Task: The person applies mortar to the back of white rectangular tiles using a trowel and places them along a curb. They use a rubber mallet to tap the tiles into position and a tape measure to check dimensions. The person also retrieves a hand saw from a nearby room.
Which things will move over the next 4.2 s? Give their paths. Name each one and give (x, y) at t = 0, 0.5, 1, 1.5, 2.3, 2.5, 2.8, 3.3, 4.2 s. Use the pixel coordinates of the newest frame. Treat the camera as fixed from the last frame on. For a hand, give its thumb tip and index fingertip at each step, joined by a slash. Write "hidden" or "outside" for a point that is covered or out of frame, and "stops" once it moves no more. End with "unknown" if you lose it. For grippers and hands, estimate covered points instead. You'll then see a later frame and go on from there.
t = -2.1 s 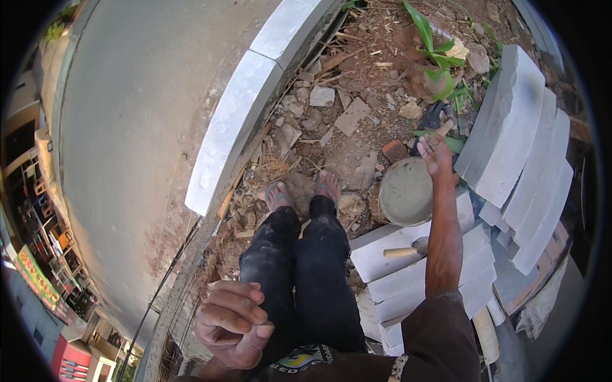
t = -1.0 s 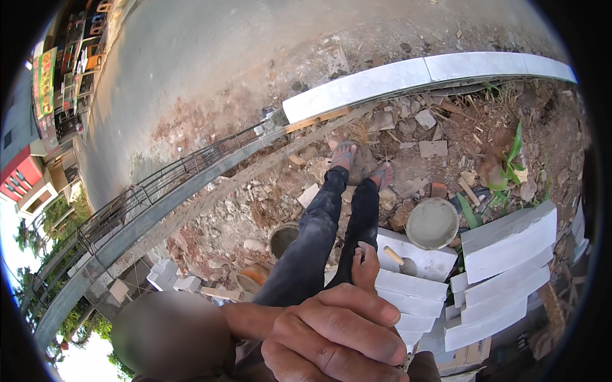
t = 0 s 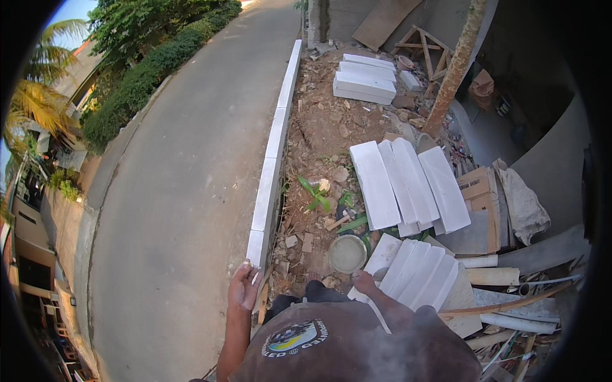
lit cigarette: (252, 267) (269, 253) (272, 244) (290, 166) (326, 92) (340, 77) (354, 48) (379, 25) outside
left hand: (248, 264)/(249, 263) (260, 253)/(262, 247) (268, 243)/(266, 238) (286, 164)/(282, 162) (324, 90)/(321, 90) (336, 74)/(333, 72) (352, 47)/(350, 47) (376, 23)/(374, 23) outside
right hand: (354, 278)/(356, 278) (350, 311)/(352, 310) (357, 304)/(357, 303) (372, 252)/(370, 252) (377, 200)/(376, 201) (372, 179)/(371, 182) (379, 135)/(378, 137) (394, 124)/(393, 126) (415, 109)/(413, 109)

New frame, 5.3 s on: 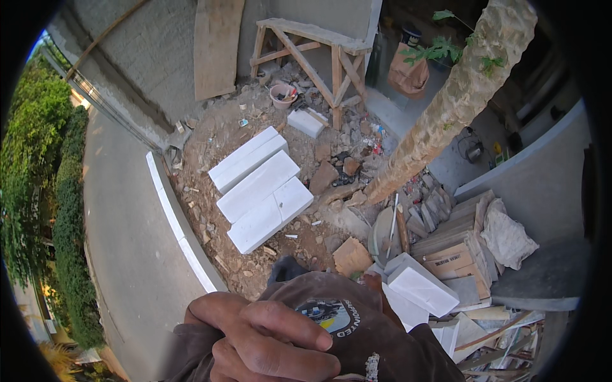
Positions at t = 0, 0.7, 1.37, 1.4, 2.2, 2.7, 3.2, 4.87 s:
lit cigarette: (372, 368) (356, 355) (355, 325) (356, 320) hidden hidden (274, 228) hidden
left hand: (316, 364)/(294, 371) outside (340, 309)/(301, 321) (347, 290)/(309, 304) (264, 280)/(262, 279) (275, 270)/(272, 271) (269, 230)/(265, 233) (428, 101)/(426, 103)
right hand: (368, 274)/(366, 275) (372, 277)/(370, 277) (369, 287)/(367, 286) (369, 288)/(367, 287) (370, 283)/(368, 282) (371, 266)/(370, 266) (439, 202)/(439, 201) (413, 147)/(412, 148)

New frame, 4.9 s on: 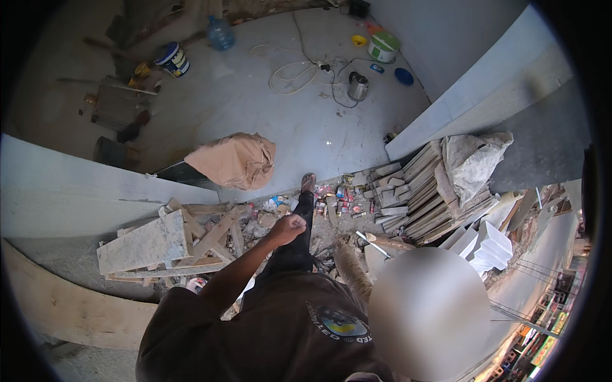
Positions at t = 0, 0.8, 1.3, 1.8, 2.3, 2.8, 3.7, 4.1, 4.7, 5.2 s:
hand saw with orange handle: hidden hidden hidden hidden (137, 35) (137, 35) (137, 35) (138, 27) (131, 20) (146, 20)
left hand: (304, 226)/(303, 224) (299, 95)/(296, 97) (272, 104)/(273, 110) (238, 85)/(240, 88) (198, 53)/(200, 55) (182, 63)/(184, 63) (160, 43)/(163, 44) (169, 39)/(172, 40) (158, 36)/(160, 37) (172, 32)/(174, 34)
right hand: (338, 251)/(335, 248) (376, 142)/(375, 144) (350, 42)/(350, 43) (284, 36)/(283, 38) (276, 32)/(276, 31) (201, 16)/(203, 17) (157, 37)/(160, 37) (145, 33)/(141, 32) (142, 21)/(143, 21) (145, 24)/(150, 22)

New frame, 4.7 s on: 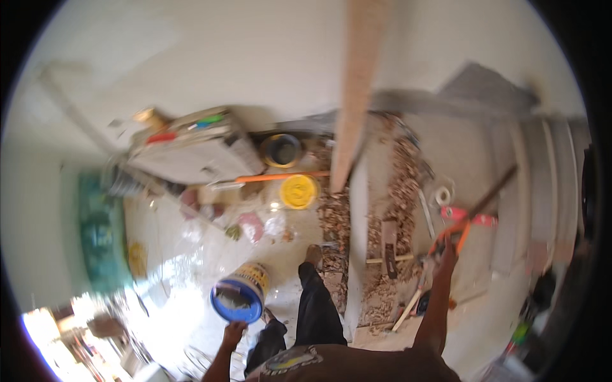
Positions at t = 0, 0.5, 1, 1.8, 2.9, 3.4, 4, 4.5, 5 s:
hand saw with orange handle: (475, 210) (356, 318) (197, 317) (164, 327) (135, 352) (120, 347) (103, 338) (86, 318) (66, 303)
left hand: (245, 326)/(245, 325) (234, 345)/(235, 342) outside (221, 373)/(222, 371) (164, 380)/(166, 380) (152, 374)/(154, 373) (125, 361)/(127, 361) (97, 327)/(99, 327) (75, 307)/(76, 305)
right hand: (447, 238)/(446, 238) (357, 300)/(362, 306) (203, 322)/(206, 315) (155, 321)/(157, 315) (135, 349)/(137, 346) (123, 348)/(124, 345) (107, 339)/(111, 341) (89, 320)/(92, 317) (75, 314)/(73, 310)

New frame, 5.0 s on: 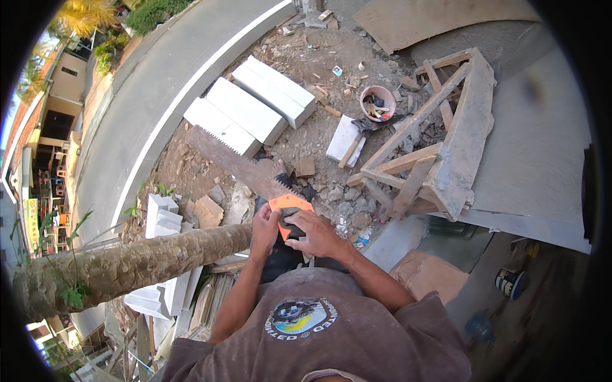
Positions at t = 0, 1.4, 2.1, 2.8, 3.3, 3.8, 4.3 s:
hand saw with orange handle: (253, 177) (236, 124) (242, 126) (204, 176) (172, 195) (154, 215) (137, 220)
black tape measure with green blade: (377, 101) (378, 99) (379, 100) (332, 52) (246, 75) (173, 110) hidden
left hand: (279, 208)/(281, 204) (227, 120)/(228, 131) (235, 123)/(237, 135) (202, 182)/(207, 184) (171, 199)/(175, 199) (155, 222)/(160, 221) (137, 224)/(141, 222)
right hand: (291, 242)/(290, 221) (385, 115)/(390, 118) (387, 116)/(398, 122) (345, 58)/(342, 63) (271, 67)/(271, 75) (186, 99)/(189, 106) (151, 122)/(153, 125)

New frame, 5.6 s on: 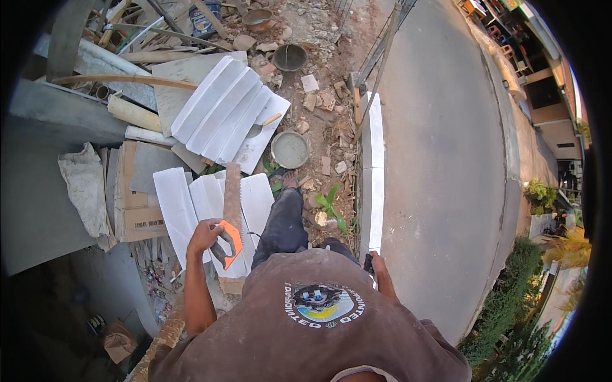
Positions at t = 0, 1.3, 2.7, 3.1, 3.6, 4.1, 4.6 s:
hand saw with orange handle: (230, 212) (227, 85) (240, 66) (240, 66) hidden hidden hidden
black tape measure with green blade: (369, 264) (396, 141) (350, 86) (378, 101) (395, 140) (389, 123) (398, 109)
left hand: (222, 228)/(226, 225) (230, 93)/(226, 95) (346, 86)/(345, 89) (358, 71)/(355, 70) (334, 88)/(330, 90) (350, 90)/(349, 91) (361, 91)/(359, 90)
right hand: (371, 251)/(365, 257) (392, 134)/(392, 140) (350, 82)/(349, 84) (375, 104)/(374, 104) (396, 137)/(393, 140) (388, 121)/(386, 123) (397, 108)/(398, 109)

